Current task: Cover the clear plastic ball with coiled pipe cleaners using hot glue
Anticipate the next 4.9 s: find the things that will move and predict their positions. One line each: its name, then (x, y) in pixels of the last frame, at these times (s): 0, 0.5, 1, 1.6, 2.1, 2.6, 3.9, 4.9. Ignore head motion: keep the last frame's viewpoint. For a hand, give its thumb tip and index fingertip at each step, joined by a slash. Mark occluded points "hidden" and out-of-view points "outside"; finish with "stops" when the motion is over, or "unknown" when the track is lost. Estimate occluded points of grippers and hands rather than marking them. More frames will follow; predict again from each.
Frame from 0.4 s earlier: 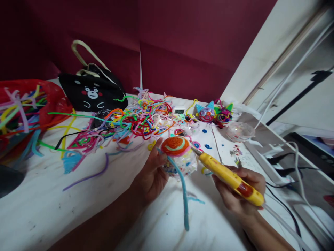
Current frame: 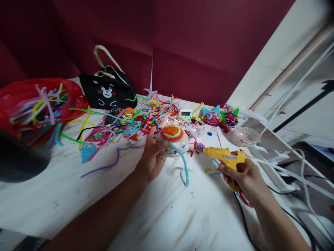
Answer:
clear plastic ball with orange pipe cleaner coil: (173, 139) (176, 143) (181, 149) (186, 153) (191, 161) (194, 169) (196, 173) (195, 172)
yellow hot glue gun: (225, 158) (211, 176) (228, 195) stops
light blue pipe cleaner: (184, 161) (191, 167) (199, 162) (212, 165) (218, 172) (218, 186) (213, 192) (213, 190)
left hand: (170, 141)/(156, 124) (177, 148)/(157, 125) (183, 155)/(162, 126) (185, 156)/(171, 132) (188, 163)/(177, 136) (190, 169)/(181, 140) (191, 168)/(187, 143) (188, 164)/(188, 146)
right hand: (218, 164)/(224, 162) (213, 170)/(216, 165) (203, 168)/(202, 170) (206, 160)/(208, 158) (209, 169)/(212, 167) (212, 180)/(214, 163) (213, 190)/(210, 156) (212, 190)/(209, 156)

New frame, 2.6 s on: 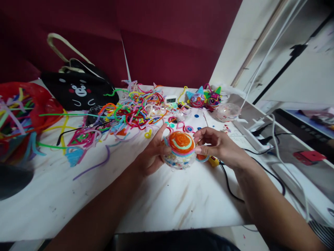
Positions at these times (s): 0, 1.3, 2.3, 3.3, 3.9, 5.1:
light blue pipe cleaner: (201, 158) (197, 164) (198, 162) (199, 153) (198, 153) (193, 156)
left hand: (173, 149)/(166, 126) (174, 147)/(172, 127) (173, 145)/(174, 130) (171, 143)/(180, 138) (168, 144)/(177, 132) (161, 142)/(169, 130)
right hand: (195, 153)/(196, 139) (197, 162)/(193, 134) (196, 162)/(193, 135) (194, 160)/(193, 137) (189, 160)/(190, 136) (184, 164)/(186, 134)

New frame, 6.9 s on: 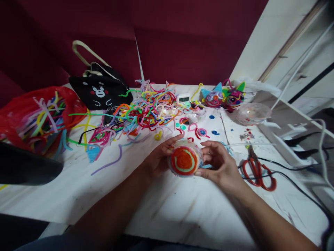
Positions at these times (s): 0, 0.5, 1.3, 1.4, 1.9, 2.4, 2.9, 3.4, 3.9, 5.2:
clear plastic ball with orange pipe cleaner coil: (185, 158) (187, 158) (187, 156) (188, 157) (187, 157) (188, 157) (187, 156) (187, 157) (183, 155) (175, 153)
light blue pipe cleaner: (206, 167) (207, 173) (209, 173) (210, 172) (210, 170) (210, 172) (207, 175) (206, 174) (206, 170) (192, 173)
left hand: (175, 152)/(183, 137) (178, 150)/(190, 145) (179, 153)/(189, 140) (180, 153)/(189, 139) (179, 153)/(189, 141) (181, 152)/(190, 141) (181, 156)/(192, 143) (180, 158)/(190, 143) (177, 152)/(187, 141) (171, 146)/(177, 139)
right hand: (195, 174)/(201, 146) (201, 172)/(206, 144) (201, 174)/(207, 145) (201, 171)/(207, 145) (200, 172)/(206, 145) (201, 173)/(206, 145) (201, 168)/(205, 145) (200, 171)/(206, 143) (199, 168)/(203, 143) (185, 177)/(191, 167)

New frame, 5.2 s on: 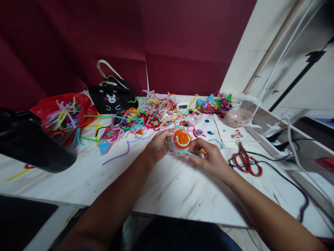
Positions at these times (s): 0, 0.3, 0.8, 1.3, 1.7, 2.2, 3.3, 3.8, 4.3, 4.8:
clear plastic ball with orange pipe cleaner coil: (178, 141) (179, 141) (184, 137) (198, 113) (201, 107) (197, 107) (196, 118) (196, 121) (199, 124) (200, 125)
light blue pipe cleaner: (192, 155) (199, 156) (208, 152) (251, 103) (260, 89) (249, 92) (218, 120) (223, 122) (221, 128) (221, 127)
left hand: (175, 134)/(179, 130) (175, 134)/(182, 130) (177, 130)/(187, 125) (197, 109)/(201, 97) (201, 106)/(204, 92) (196, 106)/(197, 93) (186, 107)/(193, 106) (189, 111)/(196, 109) (191, 118)/(203, 112) (195, 121)/(205, 113)
right hand: (186, 157)/(191, 151) (189, 152)/(192, 152) (198, 145)/(201, 145) (212, 121)/(213, 124) (216, 114)/(217, 118) (212, 113)/(212, 116) (216, 119)/(215, 120) (214, 123)/(216, 123) (214, 132)/(211, 111) (213, 133)/(210, 115)

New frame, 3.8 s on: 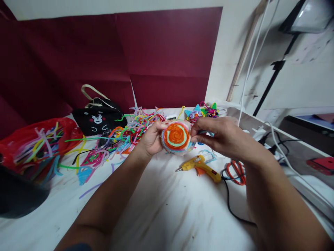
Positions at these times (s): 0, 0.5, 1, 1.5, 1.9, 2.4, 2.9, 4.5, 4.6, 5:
clear plastic ball with orange pipe cleaner coil: (176, 137) (179, 141) (179, 142) (178, 143) (179, 142) (175, 144) (157, 158) (148, 149) (148, 149) (155, 152)
yellow hot glue gun: (198, 165) (198, 165) (198, 165) (198, 165) (198, 165) (198, 165) (198, 165) (206, 136) (203, 136) (209, 152)
light blue pipe cleaner: (202, 136) (200, 143) (201, 142) (201, 149) (204, 153) (191, 151) (168, 174) (156, 164) (159, 160) (160, 165)
left hand: (168, 128)/(175, 125) (169, 135)/(182, 126) (173, 138)/(183, 128) (172, 139)/(181, 128) (172, 135)/(183, 128) (168, 138)/(178, 130) (151, 149)/(155, 148) (147, 149)/(146, 136) (148, 150)/(148, 137) (157, 154)/(156, 140)
right hand: (193, 138)/(194, 139) (193, 149)/(189, 126) (193, 150)/(189, 129) (192, 150)/(188, 128) (194, 149)/(188, 130) (189, 147)/(186, 134) (175, 159)/(174, 151) (209, 154)/(207, 144) (204, 156)/(205, 146) (194, 168)/(199, 164)

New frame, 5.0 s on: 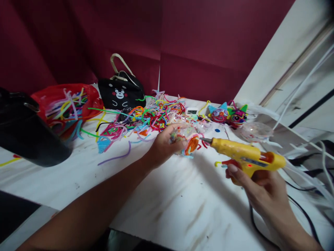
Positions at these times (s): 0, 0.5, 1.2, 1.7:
yellow hot glue gun: (244, 155) (238, 161) (235, 164) (234, 163)
left hand: (189, 143)/(185, 128) (194, 148)/(190, 131) (194, 148)/(191, 132) (195, 149)/(192, 132)
right hand: (228, 168)/(231, 165) (222, 173)/(229, 165) stops

